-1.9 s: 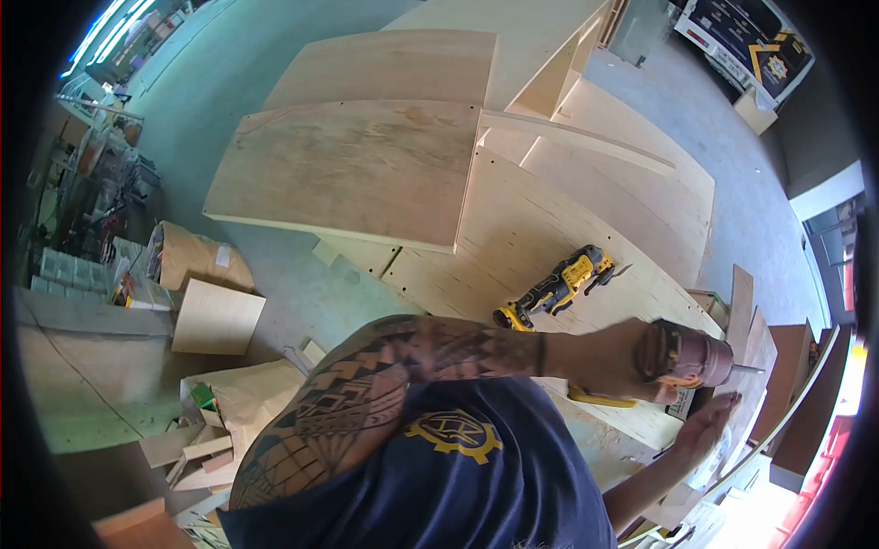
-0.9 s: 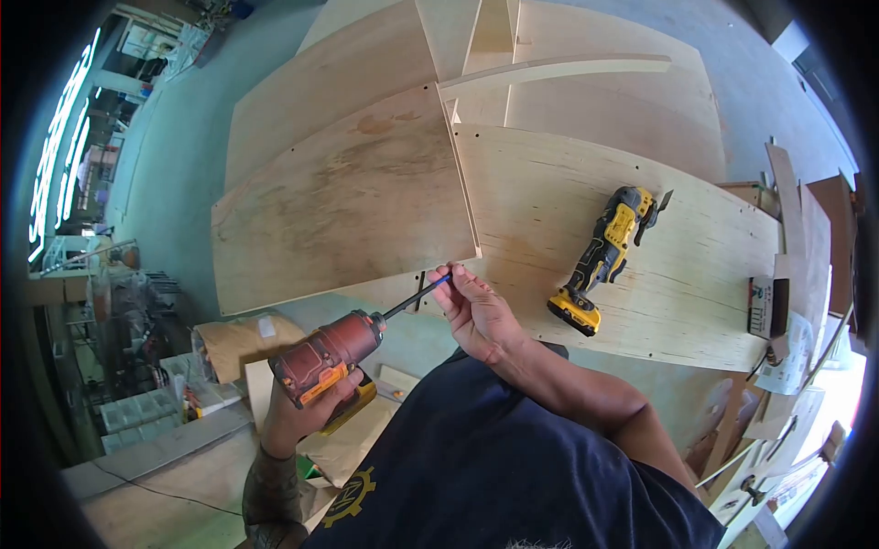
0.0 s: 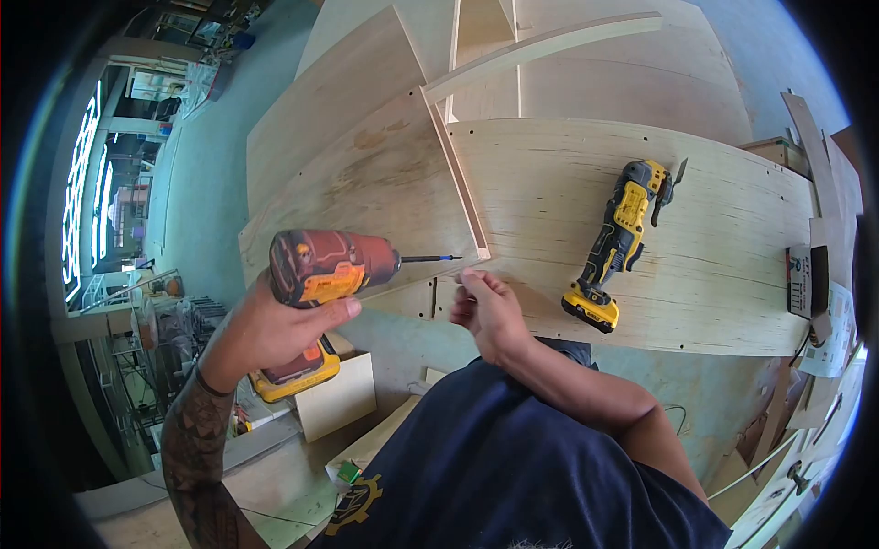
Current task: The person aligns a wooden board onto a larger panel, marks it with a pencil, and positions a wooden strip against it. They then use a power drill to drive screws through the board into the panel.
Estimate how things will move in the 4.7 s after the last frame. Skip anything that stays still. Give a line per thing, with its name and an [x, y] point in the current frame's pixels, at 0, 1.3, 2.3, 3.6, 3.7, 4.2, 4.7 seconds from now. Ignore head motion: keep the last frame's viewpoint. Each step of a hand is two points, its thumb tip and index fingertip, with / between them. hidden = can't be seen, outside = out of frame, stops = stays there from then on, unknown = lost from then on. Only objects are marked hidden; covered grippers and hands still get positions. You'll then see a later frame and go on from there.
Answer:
red and yellow cordless drill: [327, 274] [345, 307] [286, 378] [226, 364] [223, 358] [217, 334] [231, 331]
left hand: [353, 308]/[345, 281] [383, 334]/[370, 321] [306, 388]/[302, 377] [241, 374]/[240, 363] [239, 369]/[239, 357] [232, 346]/[234, 335] [248, 345]/[247, 332]
right hand: [467, 269]/[459, 278] [822, 268]/[823, 257] [434, 259]/[429, 239] [306, 317]/[303, 322] [307, 315]/[304, 321] [325, 327]/[324, 332] [367, 248]/[372, 247]

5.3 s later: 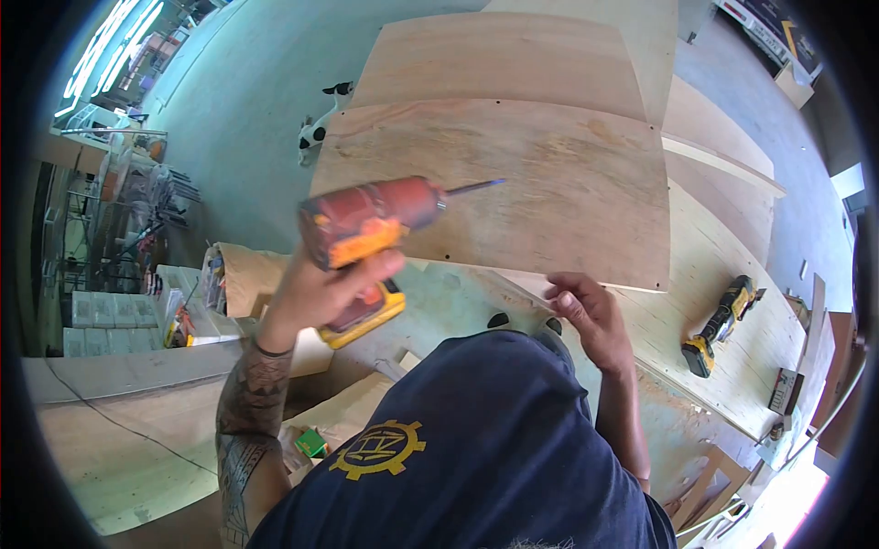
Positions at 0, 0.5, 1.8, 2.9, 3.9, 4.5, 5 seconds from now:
red and yellow cordless drill: [365, 233] [714, 356] [772, 387] stops
plywood panel assembly with protruding strip: [501, 154] [501, 154] [505, 150] [578, 53] [443, 80] [536, 122] [539, 137]
left hand: [402, 264]/[397, 244] [425, 250]/[368, 196] [329, 231]/[350, 221] [460, 244]/[517, 242] [156, 156]/[236, 56] [385, 187]/[414, 175] [434, 234]/[423, 236]
right hand: [562, 292]/[556, 281] [788, 384]/[770, 360] [695, 290]/[703, 285] unknown

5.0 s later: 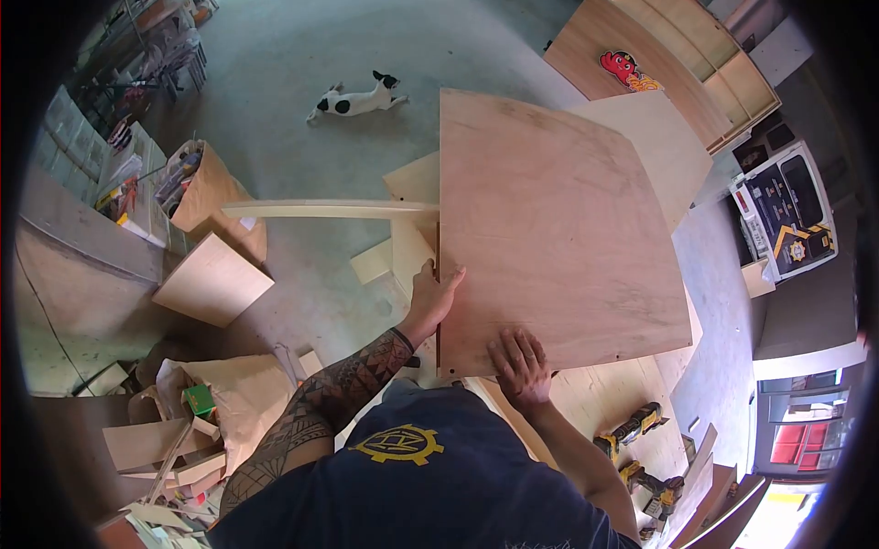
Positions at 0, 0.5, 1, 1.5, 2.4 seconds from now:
plywood panel assembly with protruding strip: [552, 233] [567, 256] [559, 248] [519, 242] [540, 269]
left hand: [463, 269]/[442, 263] [452, 266]/[449, 258] [402, 232]/[423, 240] [328, 197]/[336, 205] [443, 153]/[420, 131]
right hand: [501, 364]/[491, 344] [502, 368]/[490, 345] [433, 337]/[427, 313] [600, 320]/[610, 323] [609, 449]/[613, 449]

